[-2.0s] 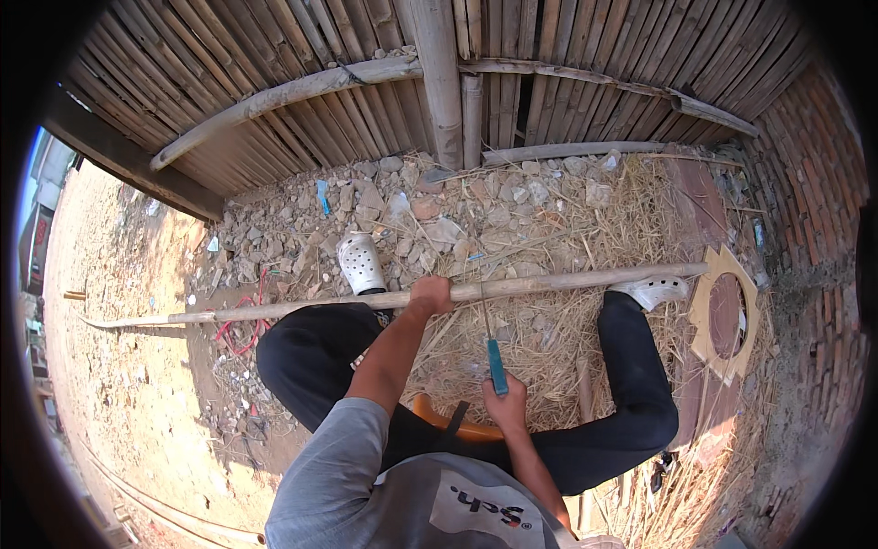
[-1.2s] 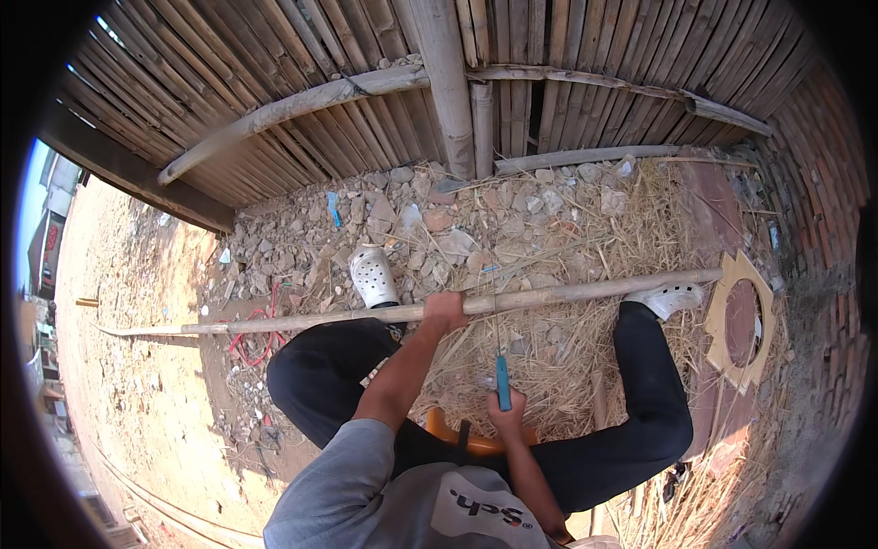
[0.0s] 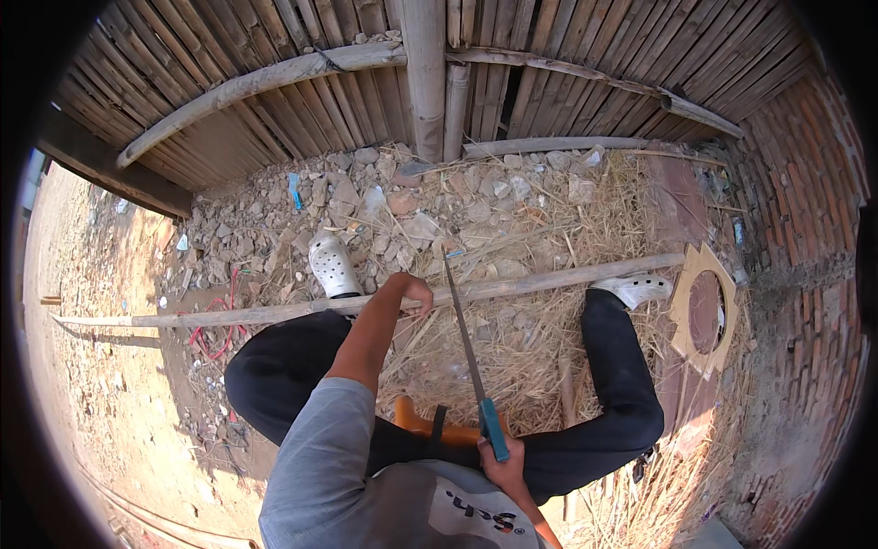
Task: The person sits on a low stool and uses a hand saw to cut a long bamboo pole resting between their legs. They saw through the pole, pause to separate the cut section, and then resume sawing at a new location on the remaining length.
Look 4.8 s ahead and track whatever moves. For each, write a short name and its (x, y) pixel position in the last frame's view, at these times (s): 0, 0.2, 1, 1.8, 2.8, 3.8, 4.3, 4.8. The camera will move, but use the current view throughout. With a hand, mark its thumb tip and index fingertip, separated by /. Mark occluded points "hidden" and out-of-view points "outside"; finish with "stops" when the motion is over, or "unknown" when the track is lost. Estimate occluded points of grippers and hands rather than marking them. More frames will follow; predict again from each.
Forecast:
hand saw with teal handle: (475, 371) (473, 368) (476, 345) (476, 363) (479, 364) (471, 349) (476, 373) (470, 337)
left hand: (419, 313)/(417, 312) (425, 308)/(422, 289) (425, 305)/(424, 296) (426, 302)/(425, 292) stops
right hand: (478, 441)/(482, 444) (476, 441)/(479, 447) (482, 411)/(485, 421) (479, 435)/(483, 439) (482, 440)/(483, 446) (474, 418)/(475, 423) (478, 432)/(480, 439) (471, 403)/(472, 407)

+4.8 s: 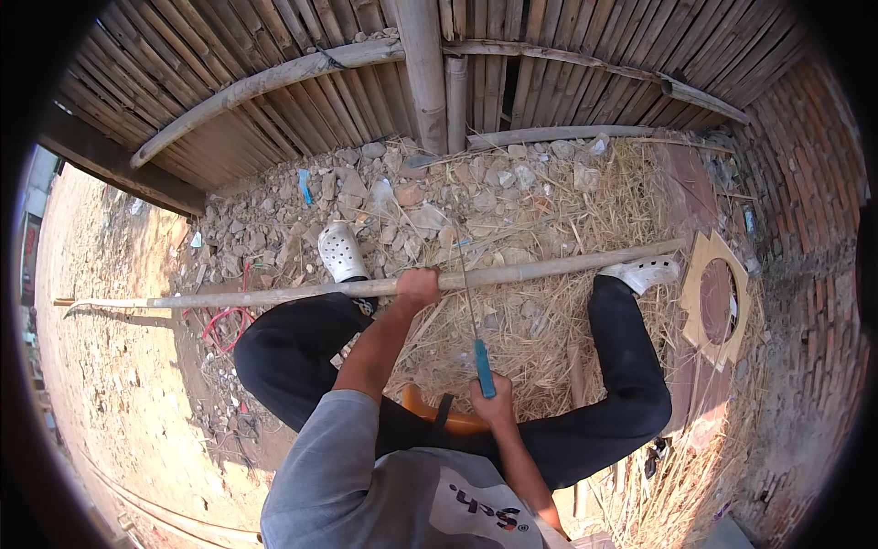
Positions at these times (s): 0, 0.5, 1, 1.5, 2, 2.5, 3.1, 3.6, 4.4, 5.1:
hand saw with teal handle: (475, 324) (476, 349) (465, 360) (475, 320) (474, 320) (479, 369) (474, 336) (481, 361) stops
right hand: (476, 390)/(477, 394) (480, 413)/(481, 420) (464, 429)/(469, 435) (474, 392)/(477, 401) (474, 390)/(475, 399) (481, 430)/(481, 434) (477, 403)/(481, 411) (481, 420)/(484, 430) (485, 423)/(488, 429) (487, 414)/(490, 422)

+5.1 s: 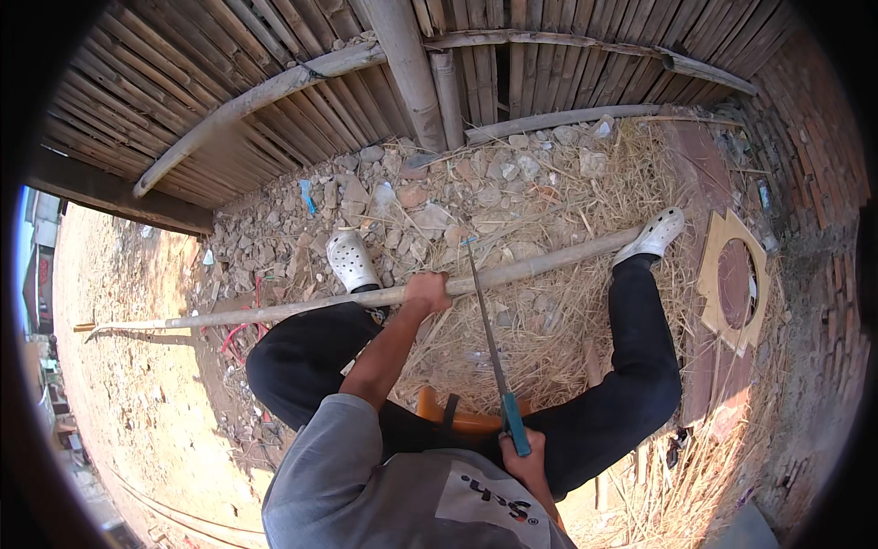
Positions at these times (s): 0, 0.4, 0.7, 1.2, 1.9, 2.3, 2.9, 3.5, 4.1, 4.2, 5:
hand saw with teal handle: (495, 360) (496, 363) (501, 373) (486, 311) (483, 350) (504, 358) (673, 362) (741, 415) (658, 446) (652, 446) hidden
long bamboo pole: (390, 295) (388, 298) (389, 297) (389, 305) (362, 303) (330, 311) (332, 284) (399, 284) (355, 294) (354, 292) (379, 288)
left hand: (444, 301)/(442, 287) (444, 304)/(441, 288) (443, 301)/(441, 286) (445, 301)/(444, 287) (436, 308)/(433, 293) (433, 310)/(431, 293) (450, 280)/(448, 261) (553, 279)/(552, 255) (390, 306)/(379, 278) (388, 305)/(379, 280) (411, 302)/(404, 278)
right hand: (500, 417)/(503, 426) (501, 438)/(504, 448) (501, 407)/(503, 413) (490, 386)/(493, 395) (480, 383)/(482, 389) (507, 422)/(509, 430) (626, 465)/(615, 471) (662, 503)/(657, 507) (624, 467)/(620, 473) (616, 469)/(614, 476) (565, 478)/(571, 478)

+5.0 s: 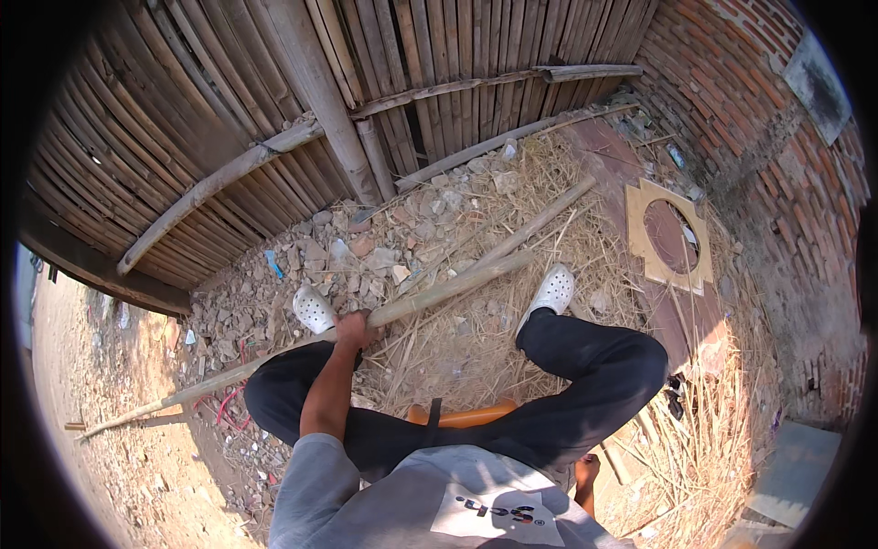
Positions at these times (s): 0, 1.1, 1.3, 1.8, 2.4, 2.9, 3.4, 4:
long bamboo pole: (350, 327) (363, 320) (352, 324) (345, 327) (371, 326) (389, 301) stops
thin bamboo measuring strip: hidden hidden hidden (467, 318) (473, 334) (490, 321) (514, 278) (514, 254)
left hand: (380, 332)/(369, 314) (371, 313)/(350, 302) (362, 305)/(343, 301) (384, 323)/(356, 304) (379, 340)/(360, 324) (399, 313)/(383, 299) (409, 296)/(398, 300) (400, 319)/(388, 305)
right hand: (577, 458)/(583, 457) (525, 325)/(526, 322) (446, 325)/(444, 327) (458, 292)/(459, 304) (459, 335)/(462, 334) (472, 326)/(479, 326) (492, 282)/(497, 281) (496, 257)/(498, 254)

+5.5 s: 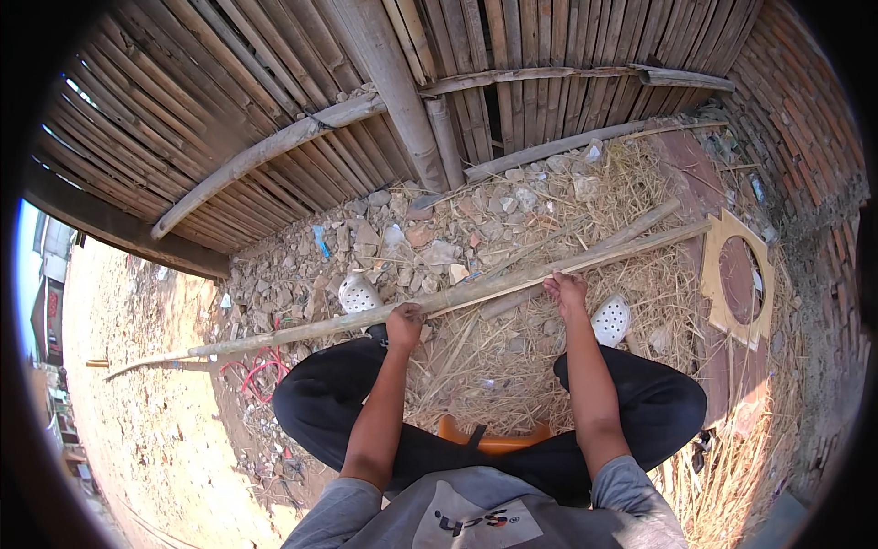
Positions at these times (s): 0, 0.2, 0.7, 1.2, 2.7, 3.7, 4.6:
long bamboo pole: (406, 307) (403, 309) (401, 309) (404, 309) (416, 309) (424, 291) (458, 309)
short bamboo section: (597, 250) (597, 250) (597, 250) (597, 250) (604, 255) (777, 379) (692, 488)
thin bamboo measuring strip: (562, 273) (562, 273) (559, 274) (700, 251) hidden (713, 367) (713, 367)
left hand: (418, 318)/(416, 308) (406, 318)/(403, 302) (415, 318)/(406, 302) (416, 316)/(405, 299) (419, 316)/(411, 300) (409, 300)/(403, 289) (428, 324)/(421, 315)
right hand: (553, 269)/(556, 269) (554, 270)/(556, 269) (555, 270)/(559, 269) (693, 248)/(698, 246) (512, 291)/(523, 303) (750, 391)/(745, 388) (684, 462)/(674, 462)

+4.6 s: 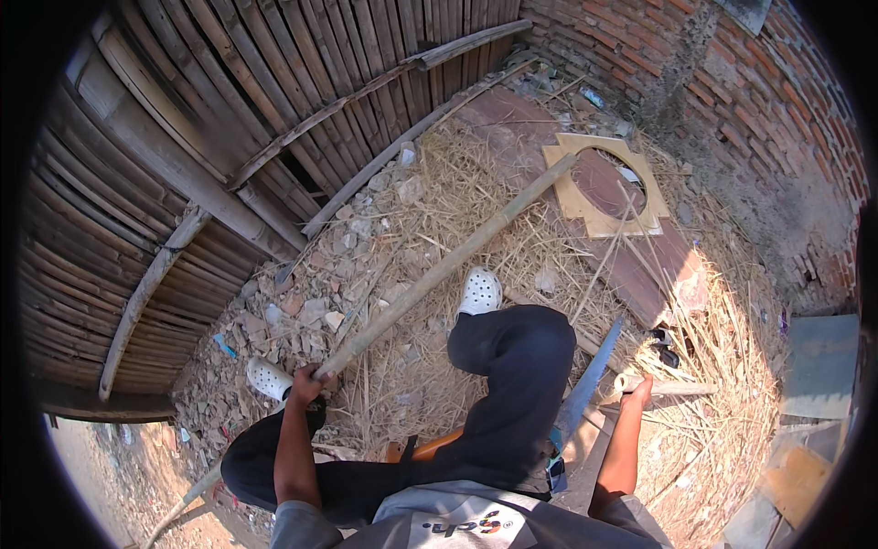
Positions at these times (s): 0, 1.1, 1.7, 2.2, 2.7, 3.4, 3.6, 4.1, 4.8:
hand saw with teal handle: (587, 384) (589, 387) (596, 385) (530, 293) (359, 374) (379, 371) (375, 364) (380, 371) (381, 376)
long bamboo pole: (350, 350) (334, 369) (336, 367) (332, 372) (313, 385) (320, 373) stops
short bamboo section: (665, 388) (626, 384) stops
left hand: (331, 374)/(324, 369) (339, 373)/(328, 364) (339, 372)/(327, 365) (343, 370)/(331, 360) (346, 366)/(335, 356) (350, 337)/(351, 339) (348, 336)/(348, 345) stops
right hand: (649, 368)/(641, 373) (550, 465)/(560, 460) (571, 435)/(577, 428) (534, 453)/(552, 447) (397, 415)/(405, 417) (407, 416)/(412, 416) (412, 416)/(416, 417) (417, 422)/(419, 421) (415, 425)/(420, 427)

